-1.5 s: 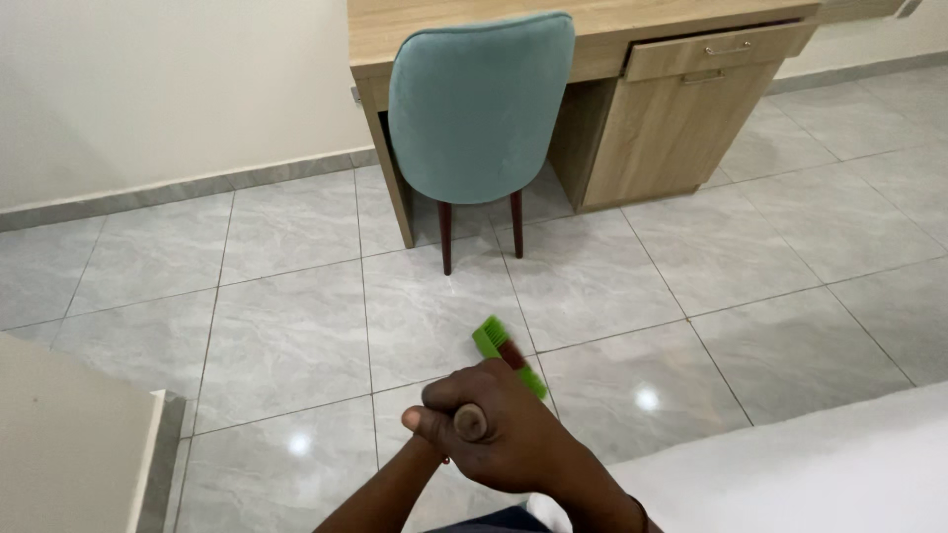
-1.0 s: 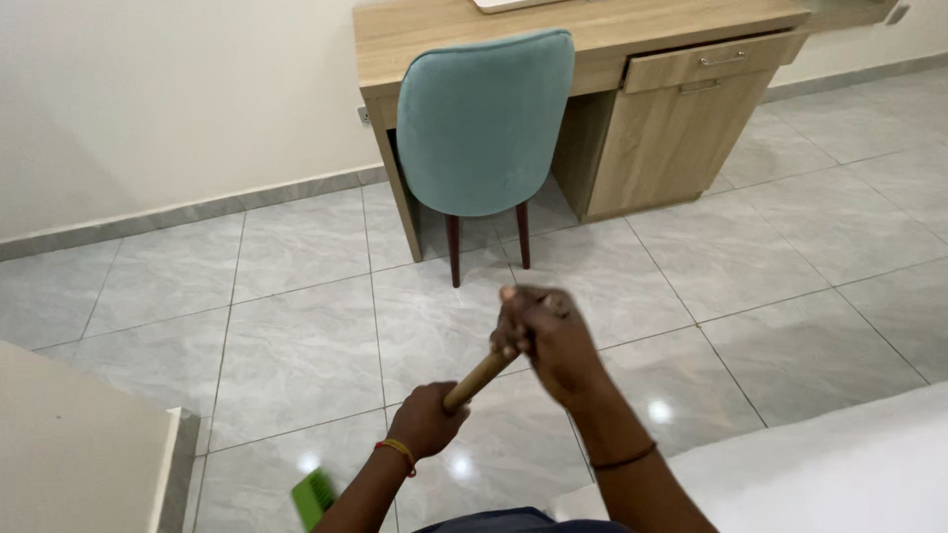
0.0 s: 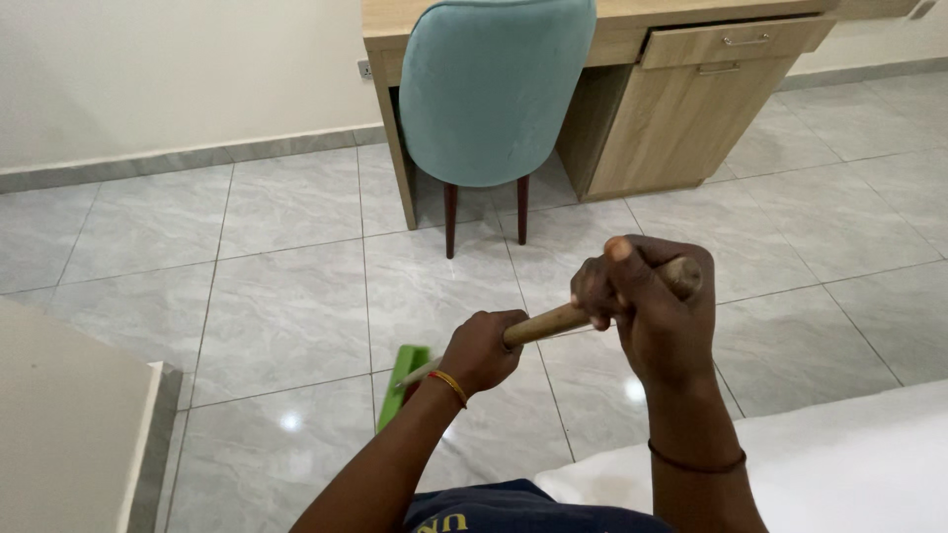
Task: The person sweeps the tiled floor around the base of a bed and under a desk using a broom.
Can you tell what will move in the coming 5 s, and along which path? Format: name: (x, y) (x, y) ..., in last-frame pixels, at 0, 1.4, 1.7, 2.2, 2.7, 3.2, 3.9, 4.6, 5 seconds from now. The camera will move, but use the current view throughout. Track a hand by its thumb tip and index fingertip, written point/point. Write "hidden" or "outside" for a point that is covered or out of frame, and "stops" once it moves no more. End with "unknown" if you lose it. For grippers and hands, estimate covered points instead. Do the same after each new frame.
green broom with wooden handle: (514, 336) (482, 321) (372, 364) (492, 329) (538, 334) (377, 395) (539, 323) (347, 348) (429, 308)
left hand: (517, 340)/(526, 334) (504, 344)/(504, 331) (439, 362)/(437, 353) (575, 311)/(574, 310) (628, 339)/(628, 344) (439, 389)/(445, 385) (561, 332)/(574, 327) (414, 346)/(419, 341) (509, 290)/(516, 282)
right hand: (622, 243)/(628, 312) (671, 214)/(667, 243) (532, 287)/(533, 297) (772, 118)/(773, 188) (864, 137)/(857, 217) (534, 298)/(545, 324) (546, 310)/(573, 330) (494, 298)/(486, 317) (596, 176)/(626, 238)

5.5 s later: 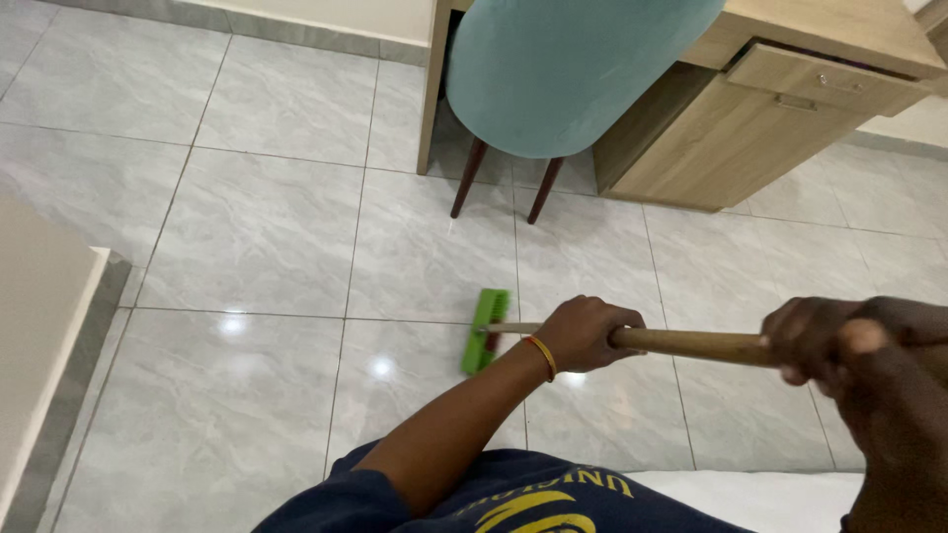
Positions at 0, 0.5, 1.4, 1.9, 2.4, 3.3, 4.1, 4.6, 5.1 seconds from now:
green broom with wooden handle: (533, 329) (416, 220) (568, 326) (408, 303) (465, 310) (387, 357) (592, 335) (398, 326) (493, 319)
left hand: (637, 352)/(630, 344) (488, 246)/(484, 240) (649, 353)/(655, 346) (460, 313)/(472, 305) (529, 320)/(545, 316) (450, 351)/(453, 353) (595, 339)/(600, 329) (459, 329)/(466, 324) (578, 327)/(580, 324)
right hand: (839, 305)/(827, 394) (479, 240)/(471, 243) (794, 312)/(807, 346) (634, 278)/(628, 304) (740, 276)/(741, 314) (623, 298)/(630, 329) (871, 292)/(853, 367) (629, 278)/(626, 302) (872, 260)/(828, 330)

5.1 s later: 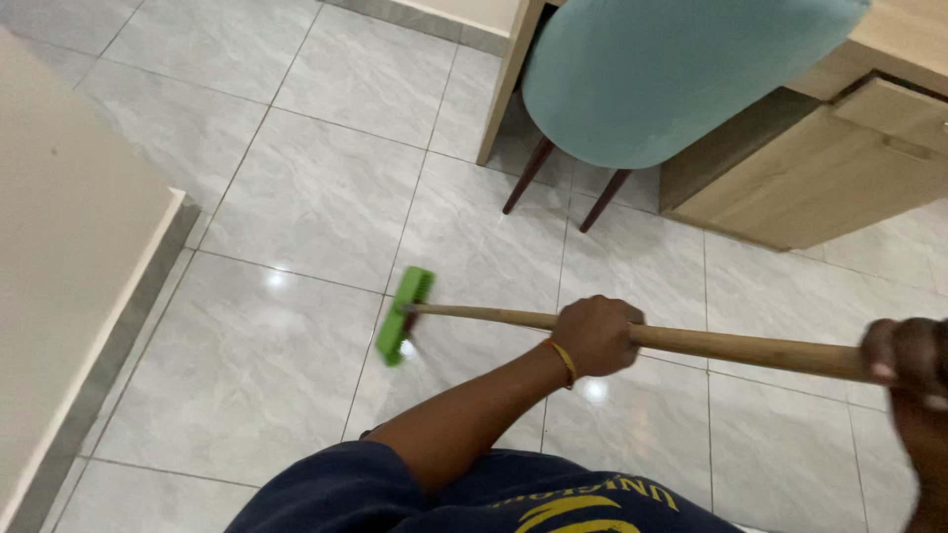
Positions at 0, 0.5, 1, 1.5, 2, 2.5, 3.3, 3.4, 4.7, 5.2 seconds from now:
green broom with wooden handle: (547, 321) (673, 364) (458, 282) (570, 319) (608, 349) (446, 300) (634, 338) (643, 334) (714, 297) (572, 277)
left hand: (632, 342)/(634, 340) (671, 379)/(667, 375) (519, 317)/(521, 306) (667, 349)/(666, 344) (708, 396)/(702, 391) (504, 329)/(509, 327) (639, 356)/(658, 357) (649, 354)/(661, 351) (759, 355)/(768, 354) (578, 316)/(578, 318)
right hand: outside/(947, 398) (857, 357)/(820, 426) (709, 312)/(689, 350) outside outside (678, 320)/(671, 348) (683, 342)/(689, 385) (772, 322)/(757, 375) (940, 376)/(936, 405) (795, 318)/(793, 342)

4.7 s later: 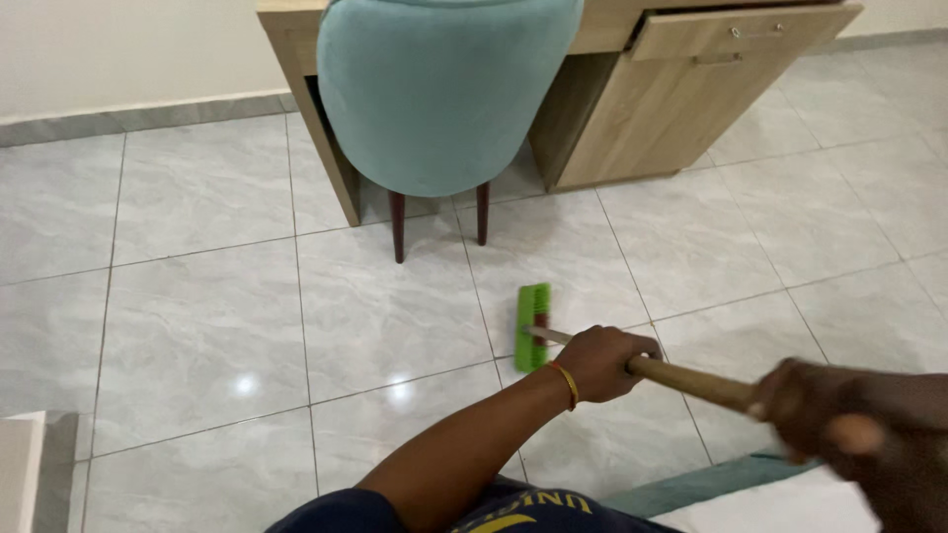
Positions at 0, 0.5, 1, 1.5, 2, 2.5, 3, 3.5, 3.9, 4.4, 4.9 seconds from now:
green broom with wooden handle: (566, 339) (429, 357) (624, 337) (563, 331) (362, 361) (577, 323) (506, 304) (348, 363) (468, 309) (486, 303) (382, 346)
left hand: (640, 372)/(650, 365) (473, 370)/(475, 369) (673, 364)/(689, 359) (636, 346)/(645, 347) (426, 360)/(435, 356) (582, 332)/(595, 327) (607, 329)/(604, 321) (416, 367)/(421, 364) (550, 320)/(565, 313) (561, 316)/(573, 314) (447, 353)/(455, 348)
right hand: (778, 403)/(786, 431) (653, 330)/(656, 364) outside outside/(944, 387) (569, 300)/(575, 341) (635, 287)/(619, 329) outside/(874, 333) (550, 307)/(558, 345) (736, 254)/(746, 356) (763, 276)/(746, 354) (609, 299)/(616, 342)

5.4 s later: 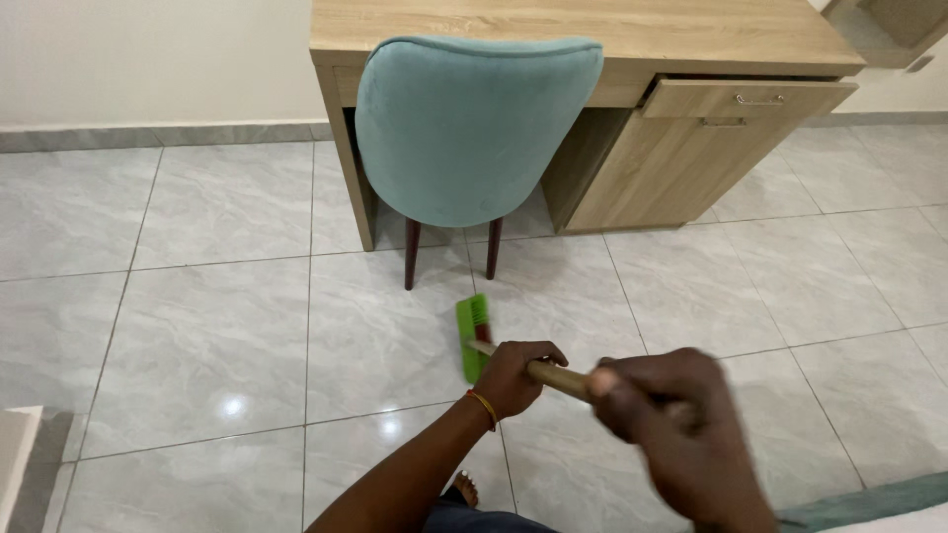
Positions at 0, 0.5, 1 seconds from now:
green broom with wooden handle: (539, 372) (475, 365) (368, 389)
left hand: (543, 374)/(559, 367) (555, 373)/(567, 368) (436, 395)/(446, 392)
right hand: (602, 376)/(606, 405) (830, 305)/(816, 368) (589, 331)/(604, 379)

